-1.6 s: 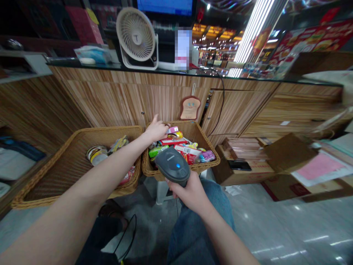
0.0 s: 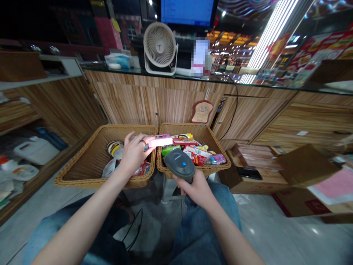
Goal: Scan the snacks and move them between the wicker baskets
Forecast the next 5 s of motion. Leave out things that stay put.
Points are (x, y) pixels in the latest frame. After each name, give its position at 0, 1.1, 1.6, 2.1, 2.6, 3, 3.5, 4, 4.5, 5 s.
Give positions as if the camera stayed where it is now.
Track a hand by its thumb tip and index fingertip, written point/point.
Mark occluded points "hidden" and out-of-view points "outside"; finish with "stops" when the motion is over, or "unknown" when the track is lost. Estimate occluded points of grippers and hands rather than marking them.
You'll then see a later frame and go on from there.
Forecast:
pink snack box: (159, 141) (151, 147) (148, 155) stops
red biscuit stick box: (181, 141) (181, 141) (181, 141) (181, 137) (158, 139) (155, 138) (141, 136) (142, 137) (139, 140) (139, 140)
left hand: (152, 144)/(156, 138) (156, 144)/(154, 135) (184, 145)/(175, 137) (179, 142)/(174, 127) (148, 145)/(149, 127) (147, 146)/(144, 129) (142, 144)/(130, 129) (150, 146)/(148, 135) (165, 146)/(170, 138) (168, 143)/(169, 142)

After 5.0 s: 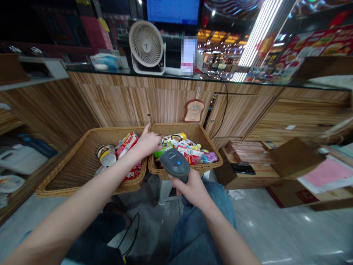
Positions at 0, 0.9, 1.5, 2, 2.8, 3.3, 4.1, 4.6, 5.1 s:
gray barcode scanner: (175, 164) (173, 165) (172, 165) (171, 166) (171, 166) (174, 165) (184, 164) (183, 163) (179, 162)
small silver candy pack: (161, 142) (148, 147) (146, 148) (146, 148) hidden hidden hidden hidden hidden
pink and blue candy tube: (209, 158) (209, 158) (209, 158) (209, 158) (209, 158) (209, 158) (205, 153) (202, 151) (155, 141)
left hand: (160, 144)/(161, 143) (146, 152)/(144, 148) (143, 153)/(142, 146) (142, 154)/(142, 146) (135, 148)/(133, 139) (158, 153)/(162, 148) (201, 158)/(200, 151) (197, 155)/(194, 151) (151, 145)/(152, 140)

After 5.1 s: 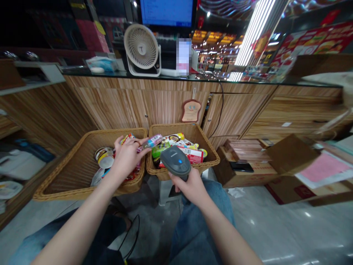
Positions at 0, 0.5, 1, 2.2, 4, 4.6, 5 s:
gray barcode scanner: (176, 162) (170, 166) (170, 166) (202, 126) (189, 140) (190, 131) (188, 130)
pink and blue candy tube: (152, 141) (147, 149) (147, 149) hidden hidden hidden hidden
red and white snack box: hidden hidden hidden (171, 159) (158, 133) (121, 145) (107, 151)
left hand: (148, 146)/(149, 141) (141, 153)/(143, 145) (142, 154)/(142, 146) (157, 164)/(162, 148) (158, 141)/(151, 125) (131, 144)/(116, 127) (158, 156)/(162, 146)
right hand: (169, 175)/(173, 181) (164, 178)/(169, 180) (165, 178)/(170, 180) (198, 139)/(203, 140) (189, 148)/(187, 142) (189, 140)/(190, 137) (187, 139)/(188, 136)

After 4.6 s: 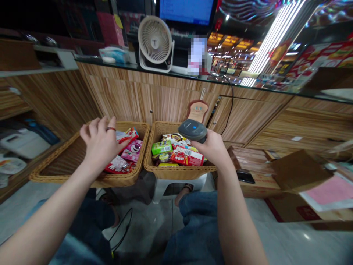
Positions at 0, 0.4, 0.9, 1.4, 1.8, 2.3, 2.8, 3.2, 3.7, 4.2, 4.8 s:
gray barcode scanner: (194, 132) (192, 130) (192, 131) (192, 131) (187, 133) (181, 139) (183, 137) (185, 135) (186, 134) (191, 131) (192, 130)
red and white snack box: (120, 136) (103, 139) stops
green snack box: (162, 148) (162, 148) (166, 146) (169, 138) (153, 135) (152, 136) (148, 132) (123, 125) (113, 135) stops
long red biscuit box: (187, 156) (187, 156) (187, 156) (187, 156) (187, 156) (187, 156) (187, 156) (187, 156) (187, 156) (187, 156) (177, 145)
left hand: (131, 136)/(119, 118) (157, 152)/(162, 144) (161, 151)/(160, 146) (160, 142)/(167, 136) (147, 139)/(154, 132) (147, 140)/(152, 130) (143, 137)/(148, 128) (121, 129)/(117, 123) (157, 151)/(162, 143) (175, 163)/(182, 150) (167, 148)/(172, 134)
right hand: (191, 141)/(193, 138) (190, 139)/(191, 137) (190, 140)/(192, 137) (190, 141)/(192, 137) (186, 142)/(187, 140) (183, 149)/(183, 146) (183, 147)/(184, 143) (184, 145)/(186, 143) (185, 144)/(186, 141) (190, 141)/(191, 138) (190, 141)/(192, 139)

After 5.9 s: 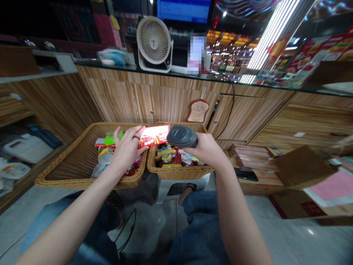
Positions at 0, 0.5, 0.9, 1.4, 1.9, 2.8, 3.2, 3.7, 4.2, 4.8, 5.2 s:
gray barcode scanner: (183, 137) (189, 133) (190, 130) (194, 129) (194, 130) (178, 141) (176, 143) (180, 137) (181, 135) (185, 132) (190, 130)
long red biscuit box: (154, 135) (142, 135) (122, 147) (105, 166) stops
yellow and blue cartoon candy pack: (189, 158) (189, 158) (189, 158) (189, 158) (199, 152) (149, 135) (148, 136) (122, 134) (110, 146) stops
yellow and blue cartoon candy pack: (166, 154) (166, 154) (166, 154) (166, 154) (166, 154) (166, 154) (166, 154) (166, 154) (166, 154) (166, 154) (168, 143)
left hand: (145, 144)/(146, 126) (138, 144)/(134, 124) (130, 149)/(125, 129) (187, 162)/(184, 150) (181, 154)/(185, 148) (141, 143)/(140, 126) (141, 143)/(141, 126) (125, 140)/(116, 124) (150, 149)/(157, 137) (163, 160)/(171, 158) (175, 148)/(174, 139)
right hand: (183, 148)/(184, 143) (189, 143)/(190, 140) (190, 140)/(191, 139) (193, 140)/(194, 137) (193, 141)/(195, 138) (180, 153)/(180, 148) (179, 154)/(180, 151) (181, 147)/(181, 143) (182, 146)/(180, 141) (186, 144)/(186, 140) (190, 142)/(190, 139)

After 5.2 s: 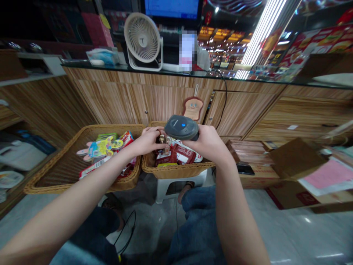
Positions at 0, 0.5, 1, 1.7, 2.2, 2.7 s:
gray barcode scanner: (182, 128) (181, 129) (182, 129) (174, 136) (174, 136) (171, 134)
yellow and blue cartoon candy pack: (161, 142) (161, 144) (154, 141) (143, 140) (142, 140) (96, 151)
left hand: (169, 147)/(168, 138) (166, 146)/(162, 140) (150, 129)/(143, 132) (131, 140)/(131, 139) (130, 139)/(130, 139) (86, 144)/(93, 143)
right hand: (182, 140)/(183, 137) (182, 140)/(182, 137) (182, 141)/(183, 137) (175, 147)/(176, 142) (176, 146)/(177, 142) (173, 144)/(172, 138)

